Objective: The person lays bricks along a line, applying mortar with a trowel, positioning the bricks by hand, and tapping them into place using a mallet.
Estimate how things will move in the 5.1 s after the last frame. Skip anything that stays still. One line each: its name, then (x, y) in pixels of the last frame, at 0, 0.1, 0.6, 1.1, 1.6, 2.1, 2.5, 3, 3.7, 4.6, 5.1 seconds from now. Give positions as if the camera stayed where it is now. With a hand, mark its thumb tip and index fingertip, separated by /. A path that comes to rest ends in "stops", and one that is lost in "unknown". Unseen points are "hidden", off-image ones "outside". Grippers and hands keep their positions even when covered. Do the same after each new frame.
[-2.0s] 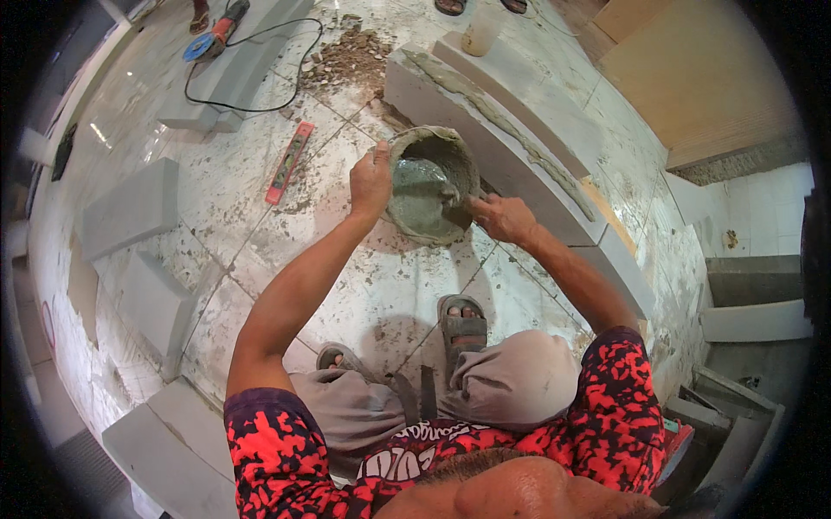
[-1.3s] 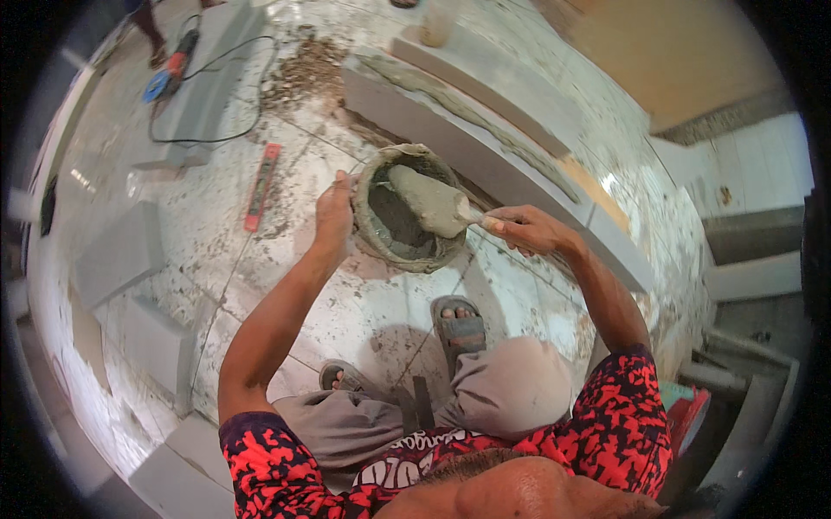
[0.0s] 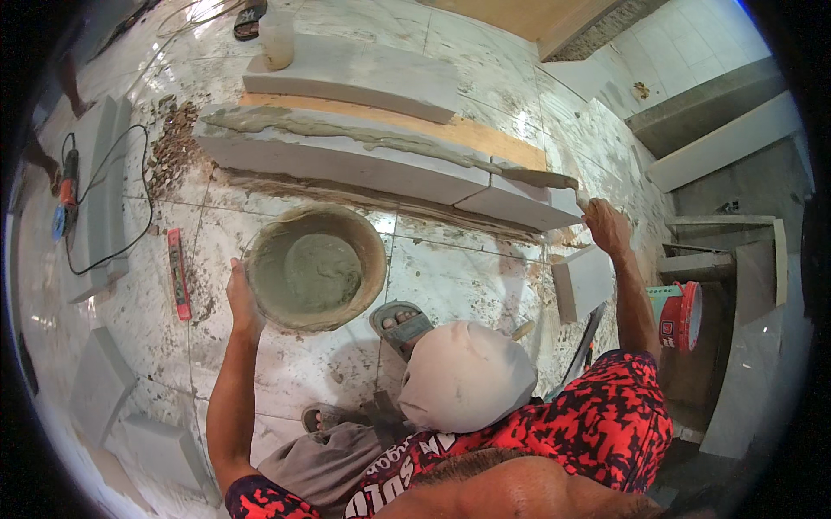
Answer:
mortar bucket: (316, 269) (314, 269) (316, 266) (339, 260) (341, 270) (318, 266) (318, 267) (316, 269) stops
wooden-handled trowel: (561, 183) (563, 192) (580, 197) (388, 229) (397, 273) (472, 242) (600, 199) (607, 213) (510, 194) (376, 219) (330, 149)
left hand: (233, 261)/(257, 256) (232, 261)/(256, 256) (234, 261)/(259, 256) (264, 242)/(287, 244) (286, 234)/(304, 254) (236, 258)/(257, 256) (232, 260)/(252, 258) (231, 261)/(253, 262) (230, 262)/(253, 261) (235, 262)/(258, 261) (229, 268)/(251, 267)
right hand: (587, 215)/(591, 204) (589, 224)/(594, 212) (591, 230)/(600, 217) (430, 253)/(418, 233) (419, 269)/(421, 266) (518, 253)/(507, 250) (615, 227)/(620, 213) (615, 242)/(620, 231) (501, 231)/(514, 215) (392, 238)/(386, 245) (336, 182)/(336, 186)

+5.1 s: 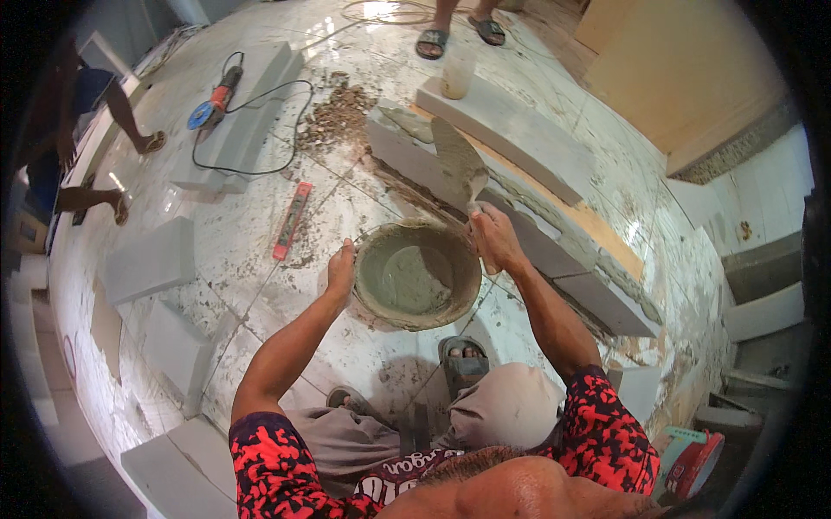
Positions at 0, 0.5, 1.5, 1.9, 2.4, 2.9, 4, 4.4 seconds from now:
mortar bucket: (417, 275) (389, 272) (383, 270) (379, 281) (326, 280) stops
wooden-handled trowel: (470, 188) (418, 134) (399, 139) (430, 253) (372, 280) (366, 284) stops
long grey concrete block: (149, 259) (149, 259) (149, 259) (149, 259) (149, 259) (162, 258) (171, 286) (180, 284)
left hand: (344, 241)/(361, 251) (318, 246)/(335, 254) (322, 244)/(340, 253) (336, 245)/(347, 254) (283, 245)/(291, 254) (193, 253)/(174, 251) (208, 274)/(195, 265) (163, 292)/(150, 303)
right hand: (473, 216)/(470, 220) (424, 154)/(430, 148) (405, 148)/(404, 156) (462, 255)/(462, 258) (413, 246)/(413, 242) (504, 258)/(505, 253) (501, 215)/(509, 214) (393, 219)/(396, 207)

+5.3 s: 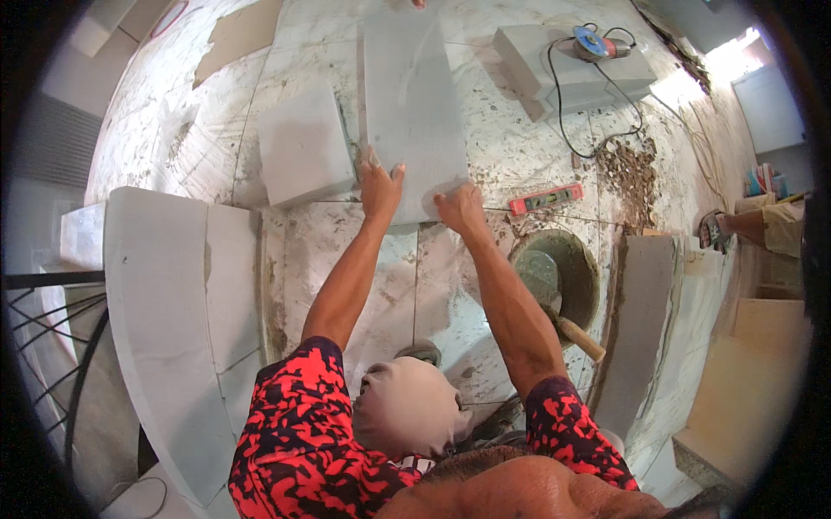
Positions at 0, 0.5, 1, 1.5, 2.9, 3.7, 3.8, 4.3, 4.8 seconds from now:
long grey concrete block: (413, 110) (420, 166) (410, 201) (424, 216) outside (656, 511) (657, 508) (653, 495) (647, 475)
left hand: (403, 167)/(368, 148) (377, 239)/(356, 223) (331, 280)/(321, 273) (342, 309)/(343, 302) (474, 479)/(525, 444) (644, 475)/(664, 461) (647, 469)/(665, 456) (651, 447)/(663, 437) (642, 427)/(644, 419)
right hand: (436, 201)/(460, 186) (424, 268)/(459, 257) (437, 275)/(440, 269) (429, 320)/(463, 279) outside outside outside outside/(625, 517) outside/(617, 509)

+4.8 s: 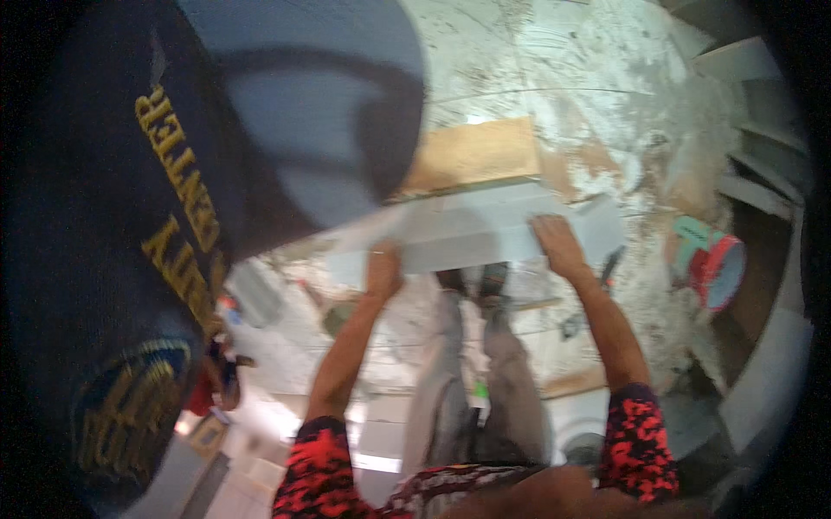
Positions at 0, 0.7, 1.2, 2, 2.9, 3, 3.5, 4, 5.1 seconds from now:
long grey concrete block: (454, 234) (480, 240) (474, 234) (459, 237) (442, 241) (439, 241) (442, 240) (446, 245) (450, 210)
left hand: (395, 266)/(396, 248) (385, 276)/(383, 239) (380, 272)/(378, 238) (387, 260)/(387, 232) (339, 266)/(349, 260) (341, 265)/(349, 261) (342, 264)/(352, 266) (344, 259)/(344, 256) (314, 258)/(310, 238)
right hand: (549, 244)/(533, 218) (544, 258)/(565, 232) (544, 235)/(555, 227) (553, 233)/(562, 223) (574, 214)/(592, 200) (573, 214)/(590, 201) (580, 216)/(593, 202) (583, 223)/(603, 212) (533, 301)/(541, 299)

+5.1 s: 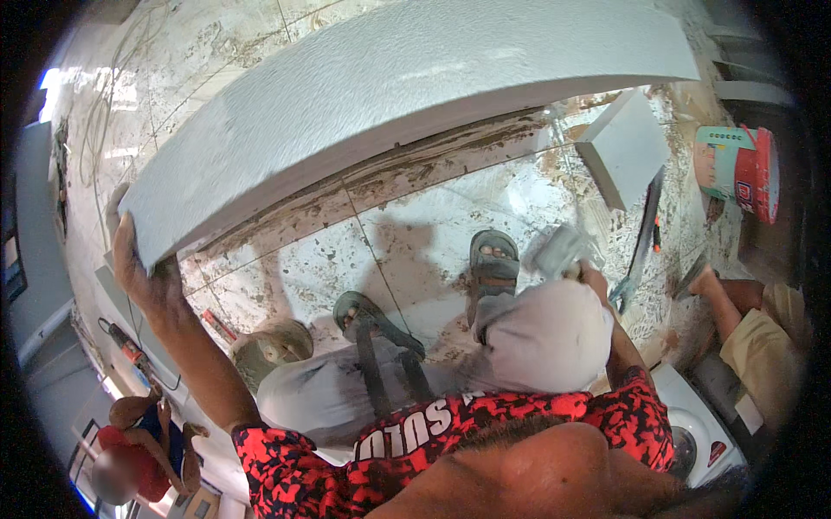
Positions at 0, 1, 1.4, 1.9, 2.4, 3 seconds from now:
long grey concrete block: (403, 91) (380, 82) (380, 83) (357, 90) (331, 106) (284, 122)
rubber mallet with wooden handle: (569, 257) (631, 137) (625, 145) (618, 168) (712, 39) outside
left hand: (120, 221)/(126, 189) (130, 197)/(138, 167) (129, 197)/(137, 166) (131, 196)/(140, 163) (133, 199)/(139, 167) (134, 191)/(145, 158)
right hand: (567, 274)/(577, 269) (654, 154)/(653, 138) (657, 154)/(651, 135) (642, 184)/(643, 158) (751, 91)/(752, 80) (548, 16)/outside

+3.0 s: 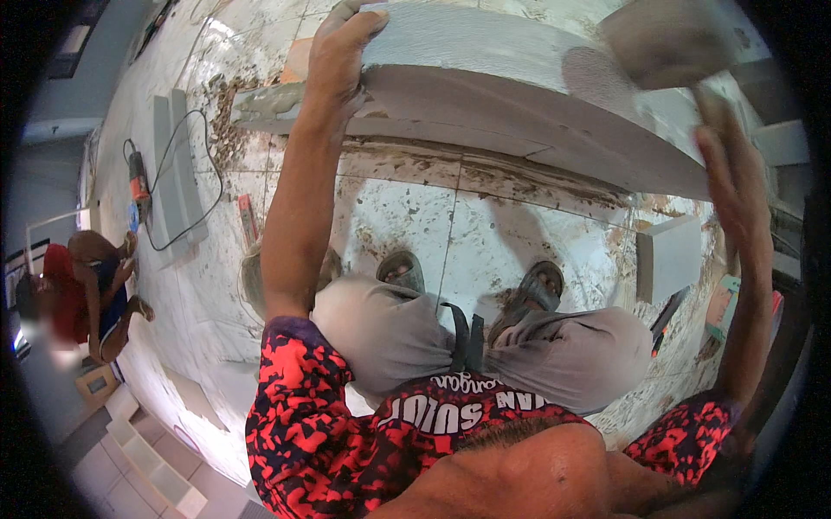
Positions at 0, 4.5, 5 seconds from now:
rubber mallet with wooden handle: (691, 75) (548, 203) (543, 209)
right hand: (706, 131)/(718, 98) (589, 167)/(548, 138) (575, 171)/(554, 152)

